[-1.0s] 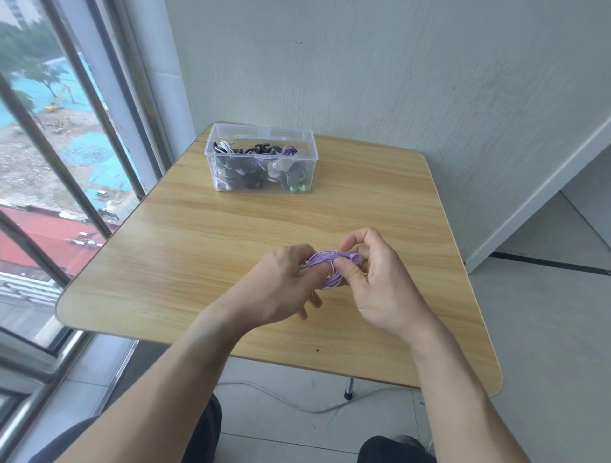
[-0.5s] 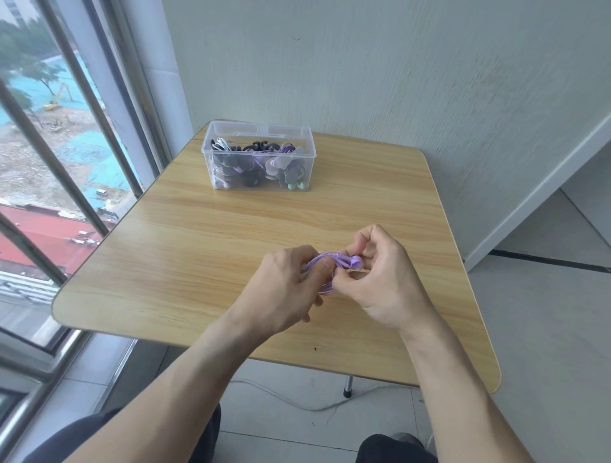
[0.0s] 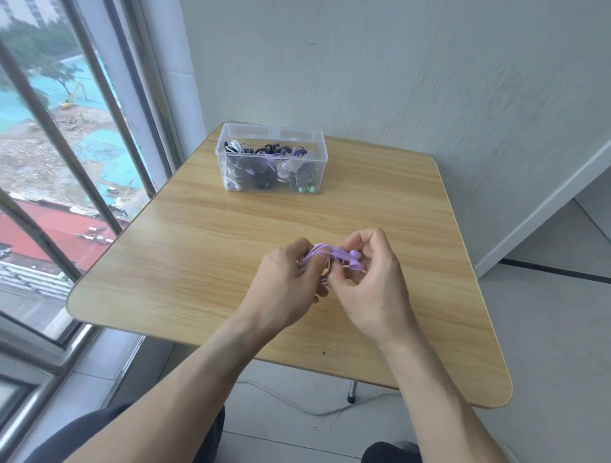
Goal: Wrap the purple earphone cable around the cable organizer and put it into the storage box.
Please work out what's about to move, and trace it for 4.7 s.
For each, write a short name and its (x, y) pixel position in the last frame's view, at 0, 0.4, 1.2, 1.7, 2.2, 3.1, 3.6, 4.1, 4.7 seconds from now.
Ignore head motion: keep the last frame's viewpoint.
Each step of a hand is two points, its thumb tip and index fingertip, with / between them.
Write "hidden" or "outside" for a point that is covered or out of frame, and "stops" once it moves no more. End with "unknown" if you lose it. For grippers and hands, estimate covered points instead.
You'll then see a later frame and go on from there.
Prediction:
purple earphones with white cable organizer: (331, 260) (328, 258) (324, 266) (333, 276) (316, 248) (313, 229) (282, 119) (262, 152) (269, 157)
left hand: (321, 253)/(320, 272) (320, 244)/(321, 265) (322, 263)/(333, 271) (342, 261)/(344, 281) (297, 231)/(312, 231) (292, 221)/(332, 228) (275, 212)/(284, 220) (226, 194)/(231, 192) (214, 149)/(232, 160)
right hand: (332, 264)/(346, 253) (337, 266)/(336, 245) (326, 266)/(335, 249) (341, 277)/(327, 259) (323, 254)/(319, 252) (304, 238)/(313, 220) (286, 125)/(290, 130) (270, 146)/(284, 167) (322, 130)/(312, 146)

